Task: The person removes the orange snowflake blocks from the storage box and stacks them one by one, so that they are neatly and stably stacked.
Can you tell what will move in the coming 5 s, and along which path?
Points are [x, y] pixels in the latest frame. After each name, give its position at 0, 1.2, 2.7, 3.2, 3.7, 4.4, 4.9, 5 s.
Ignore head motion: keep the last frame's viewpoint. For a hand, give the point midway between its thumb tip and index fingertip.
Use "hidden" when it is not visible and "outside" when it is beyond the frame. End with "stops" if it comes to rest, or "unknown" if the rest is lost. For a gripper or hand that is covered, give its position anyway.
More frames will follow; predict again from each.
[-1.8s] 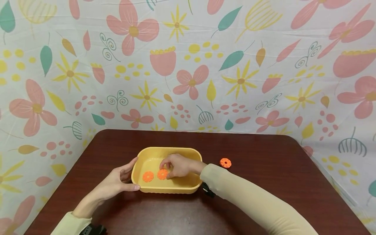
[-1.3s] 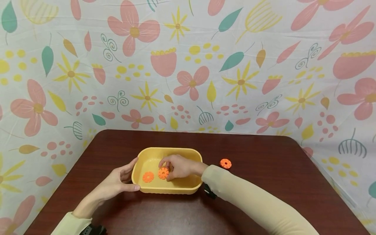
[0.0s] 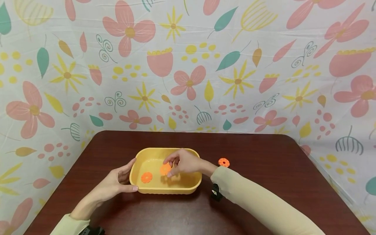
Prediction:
orange snowflake block: [166, 170] [187, 161] [225, 159] stops
right hand: [172, 171] [192, 162] [232, 159] stops

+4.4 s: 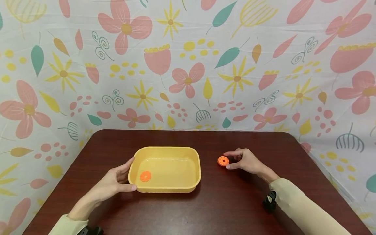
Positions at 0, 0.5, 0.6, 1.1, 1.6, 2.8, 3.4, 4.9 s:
right hand: [232, 161] [231, 161] [231, 160] [224, 155] [187, 165] [156, 178] [162, 176] [153, 175]

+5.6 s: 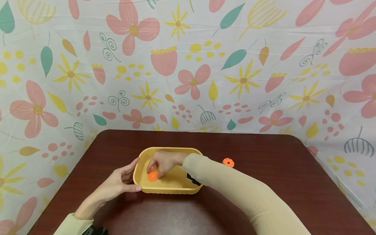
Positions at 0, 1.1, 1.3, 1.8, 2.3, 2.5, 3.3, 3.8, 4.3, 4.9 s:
orange snowflake block: [153, 176] [157, 175] [157, 175] [157, 174] [165, 168] [169, 165] [194, 156] [217, 154] [229, 157] [230, 161]
right hand: [159, 176] [163, 176] [164, 177] [162, 174] [170, 169] [175, 166] [199, 157] [223, 155] [235, 158] [237, 161]

